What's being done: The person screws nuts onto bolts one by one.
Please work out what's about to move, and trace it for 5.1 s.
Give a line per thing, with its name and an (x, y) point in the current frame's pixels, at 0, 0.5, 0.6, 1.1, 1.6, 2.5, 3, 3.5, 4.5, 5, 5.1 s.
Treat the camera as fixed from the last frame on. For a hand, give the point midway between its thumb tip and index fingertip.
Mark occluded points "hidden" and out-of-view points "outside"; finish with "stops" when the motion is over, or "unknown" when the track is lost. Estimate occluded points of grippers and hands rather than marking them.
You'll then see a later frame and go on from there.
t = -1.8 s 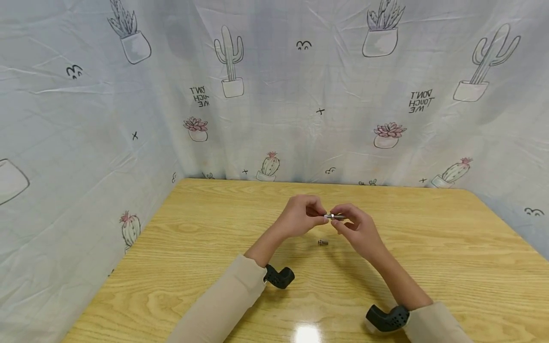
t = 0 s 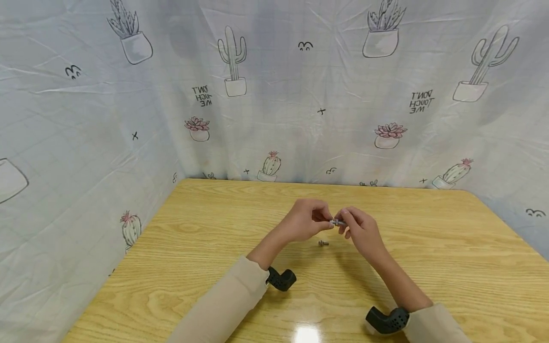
large silver bolt: (338, 223) (336, 220) (332, 221) (336, 217) (339, 215) (333, 205) (329, 204) (334, 207) stops
large silver nut: (336, 222) (331, 219) (332, 220) (331, 217) (334, 215) (328, 205) (330, 206) (329, 207) (330, 207) (333, 212) (333, 210)
left hand: (330, 227) (326, 223) (327, 225) (327, 220) (330, 219) (324, 207) (326, 208) (325, 211) stops
right hand: (337, 218) (331, 220) (333, 222) (332, 217) (334, 217) (327, 207) (331, 205) (328, 209) stops

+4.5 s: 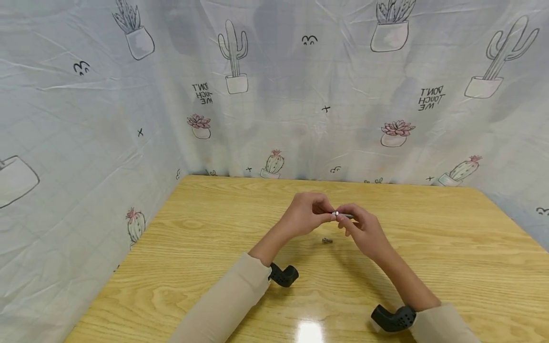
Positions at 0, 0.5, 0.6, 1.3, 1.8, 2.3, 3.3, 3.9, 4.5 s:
large silver bolt: (341, 214) (339, 219) (339, 217) (341, 214) (339, 211) (335, 206) (329, 225) (327, 233) (326, 236)
large silver nut: (336, 213) (340, 219) (340, 217) (335, 213) (334, 210) (328, 204) (323, 224) (320, 232) (320, 235)
left hand: (334, 218) (335, 222) (335, 221) (333, 216) (330, 213) (326, 207) (320, 225) (316, 232) (316, 236)
right hand: (335, 215) (338, 220) (337, 216) (334, 216) (336, 211) (342, 209) (333, 225) (330, 236) (330, 238)

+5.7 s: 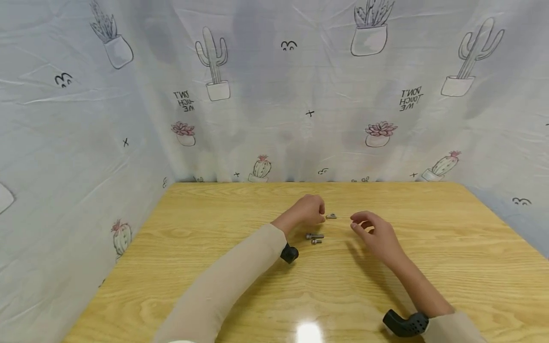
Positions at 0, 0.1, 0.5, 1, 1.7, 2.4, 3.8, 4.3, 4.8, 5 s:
thin silver bolt: (330, 217) (330, 217) (331, 218) (332, 221) (315, 222) (309, 219) (323, 218) stops
left hand: (321, 221) (321, 220) (326, 221) (324, 223) (310, 223) (304, 221) (317, 224) stops
right hand: (350, 222) (351, 222) (353, 223) (355, 226) (340, 221) (334, 217) (329, 217) (327, 219) (329, 219) (331, 221)

